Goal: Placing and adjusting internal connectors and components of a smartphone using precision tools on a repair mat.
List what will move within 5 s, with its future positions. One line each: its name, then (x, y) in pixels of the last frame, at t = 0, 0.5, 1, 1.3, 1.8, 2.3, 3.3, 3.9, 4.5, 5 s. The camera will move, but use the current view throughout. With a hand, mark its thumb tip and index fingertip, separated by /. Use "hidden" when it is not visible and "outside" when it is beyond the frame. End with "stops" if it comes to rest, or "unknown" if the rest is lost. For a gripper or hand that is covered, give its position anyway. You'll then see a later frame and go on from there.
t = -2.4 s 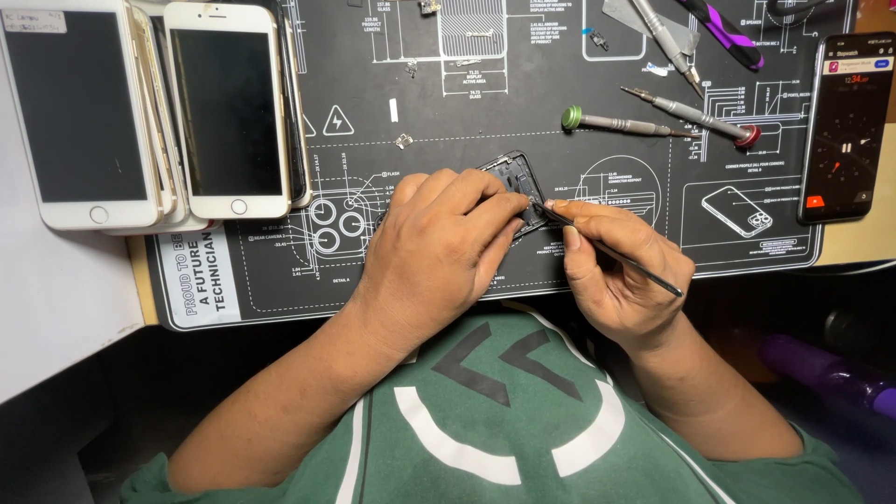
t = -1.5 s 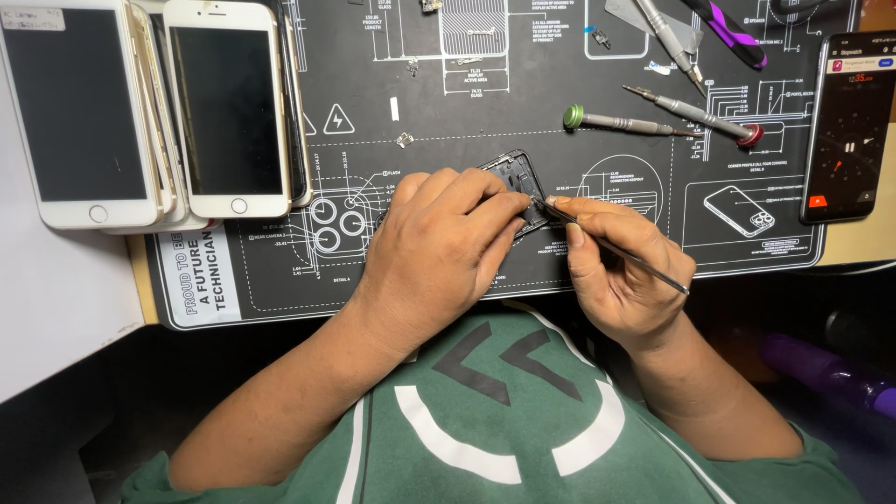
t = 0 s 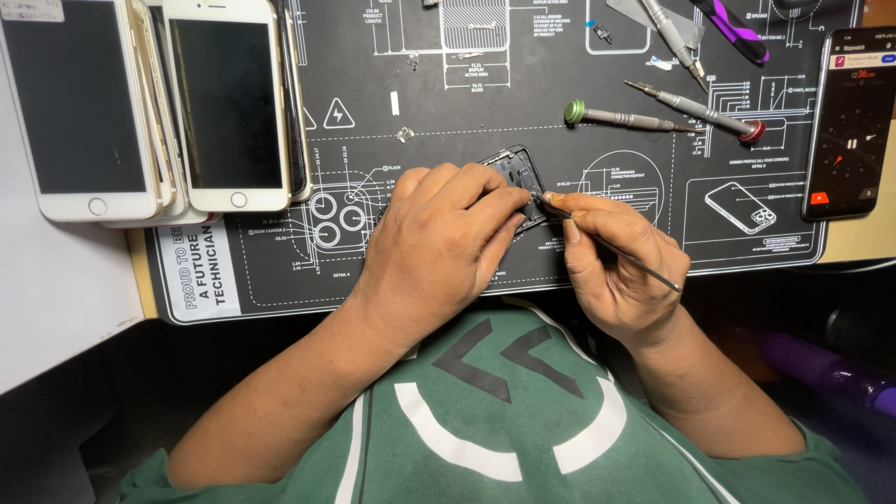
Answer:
black precision tweezers: (610, 245) (620, 244) (612, 247) (613, 246) (614, 249) (610, 248) (612, 247) (623, 240) (634, 238) (636, 236)
right hand: (572, 226)/(576, 221) (583, 224)/(588, 221) (575, 226)/(578, 220) (575, 224)/(578, 221) (574, 233)/(583, 225) (572, 229)/(577, 223) (575, 230)/(577, 221) (583, 225)/(592, 219) (596, 220)/(604, 214) (596, 217)/(608, 211)

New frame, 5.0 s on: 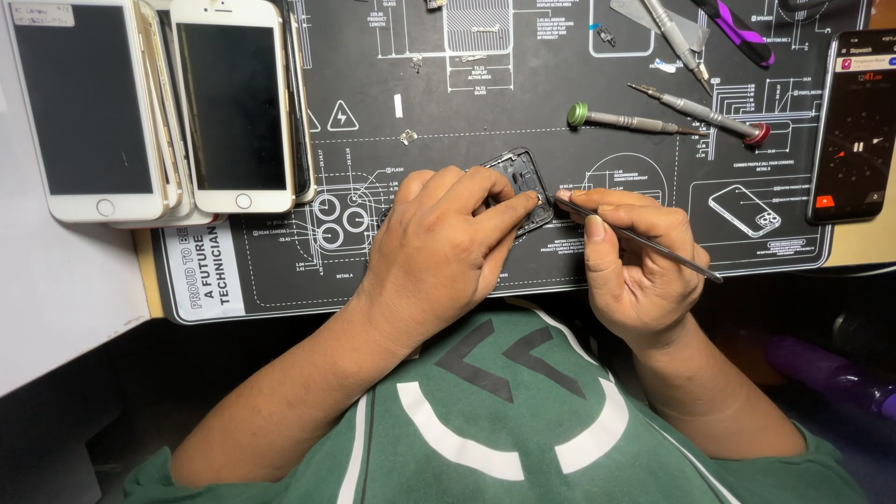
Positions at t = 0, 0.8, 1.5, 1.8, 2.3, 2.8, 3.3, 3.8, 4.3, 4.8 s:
black precision tweezers: (637, 239) (624, 242) (634, 240) (622, 244) (620, 244) (621, 242) (611, 153) (506, 83) (502, 89) (675, 167)
small metal bracket: (407, 136) (407, 136) (407, 136) (407, 136) (407, 136) (407, 136) (407, 136) (407, 136) (407, 137) (563, 175)
left hand: (516, 217)/(534, 204) (504, 212)/(525, 199) (512, 209)/(525, 203) (511, 205)/(523, 204) (518, 214)/(516, 217) (519, 211)/(517, 218) (486, 221)/(507, 233) (479, 226)/(497, 246) (480, 226)/(495, 247) (513, 218)/(529, 207)
right hand: (597, 220)/(609, 215) (587, 224)/(595, 221) (597, 222)/(603, 219) (584, 229)/(591, 222) (584, 229)/(587, 223) (584, 227)/(590, 221) (561, 162)/(570, 153) (468, 96)/(476, 103) (464, 101)/(472, 100) (650, 173)/(644, 160)

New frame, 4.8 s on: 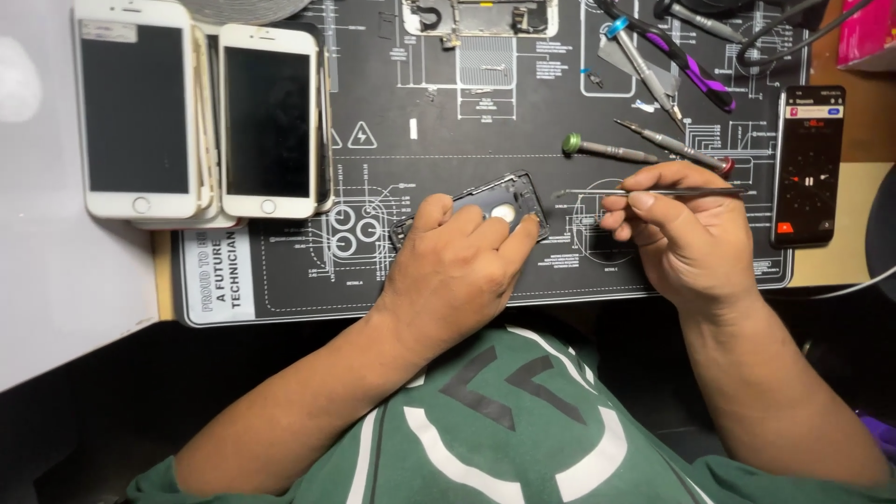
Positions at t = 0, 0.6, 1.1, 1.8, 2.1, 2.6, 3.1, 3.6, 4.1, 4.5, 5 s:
black precision tweezers: (658, 192) (650, 189) (651, 191) (648, 198) (648, 198) (635, 196) (629, 190) (627, 190) (630, 189) (641, 198) (633, 213)
small metal bracket: (559, 197) (553, 208) (555, 209) (555, 212) (555, 212) (534, 219) stops
left hand: (517, 231)/(531, 222) (519, 230)/(520, 239) (497, 229)/(512, 249) (518, 229)/(526, 227) (516, 226)/(520, 236) (496, 236)/(504, 225) (492, 242)/(497, 245) (514, 236)/(519, 230) (510, 227)/(520, 229) (506, 230)/(525, 225) (501, 228)/(520, 228)
right hand: (636, 197)/(631, 185) (639, 194)/(622, 191) (639, 194)/(626, 191) (640, 200)/(624, 196) (639, 199)/(626, 195) (618, 199)/(601, 195) (612, 196)/(594, 192) (611, 194)/(592, 190) (610, 196)/(594, 190) (619, 196)/(606, 196) (610, 213)/(572, 219)

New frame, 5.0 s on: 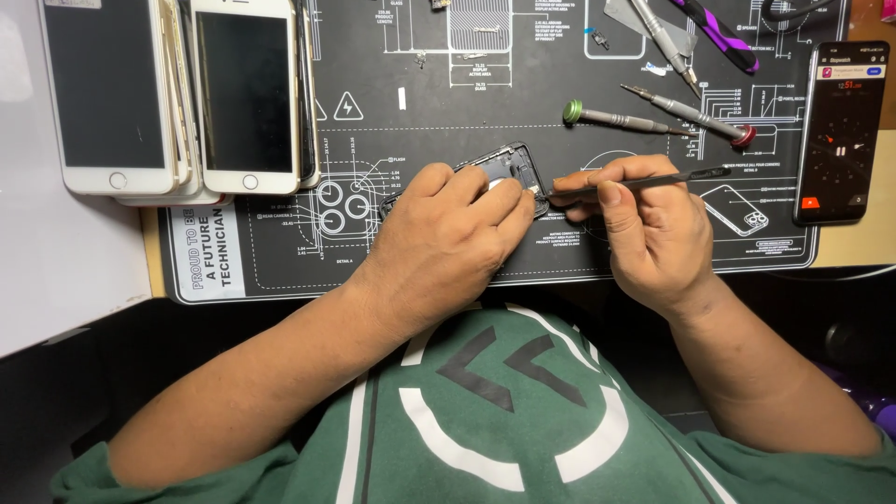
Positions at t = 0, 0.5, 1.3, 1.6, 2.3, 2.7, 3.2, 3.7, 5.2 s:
green-capped screwdriver: (624, 120) (624, 120) (624, 120) (624, 120) (624, 120) (624, 120) (624, 120) (624, 120) (686, 147)
left hand: (494, 199)/(514, 200) (494, 199)/(515, 200) (502, 205)/(524, 194) (501, 206)/(516, 200) (500, 206)/(520, 193) (502, 199)/(517, 197) (513, 199)/(520, 200) (538, 222)/(526, 194) (531, 256)/(533, 198)
right hand: (611, 183)/(572, 190) (606, 181)/(586, 178) (602, 187)/(565, 181) (602, 187)/(566, 183) (597, 189)/(566, 179) (605, 187)/(572, 184) (609, 186)/(572, 179) (635, 184)/(629, 155) (644, 158)/(674, 133)

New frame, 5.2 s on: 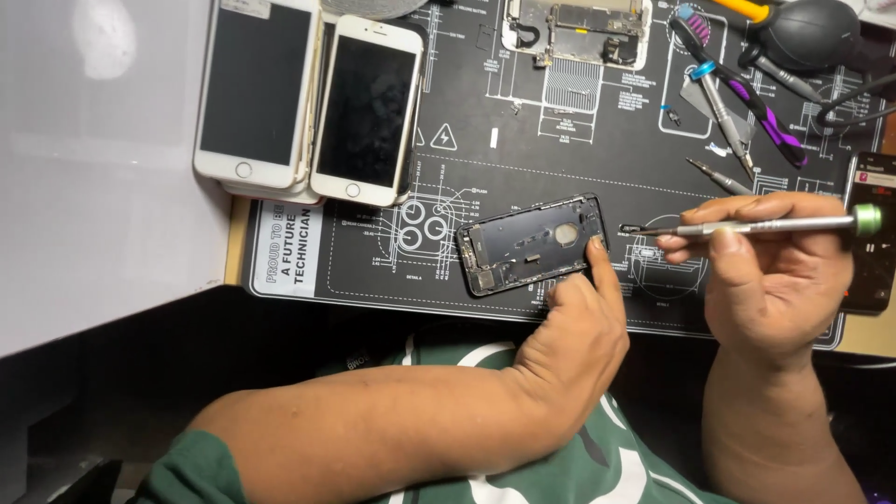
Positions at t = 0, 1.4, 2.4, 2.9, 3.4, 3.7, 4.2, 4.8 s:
green-capped screwdriver: (763, 225) (754, 229) (758, 230) (759, 236) (699, 252) (693, 253) (689, 253) (686, 257)
left hand: (589, 300)/(597, 247) (645, 365)/(597, 240) (562, 249)/(593, 240) (584, 246)/(594, 251) (594, 241)/(603, 240) (614, 247)/(603, 240) (541, 284)/(543, 173) (560, 287)/(588, 220)
right hand: (722, 228)/(754, 211) (734, 228)/(741, 220) (737, 229)/(744, 221) (741, 236)/(745, 227) (672, 254)/(678, 237) (662, 255)/(670, 238) stops

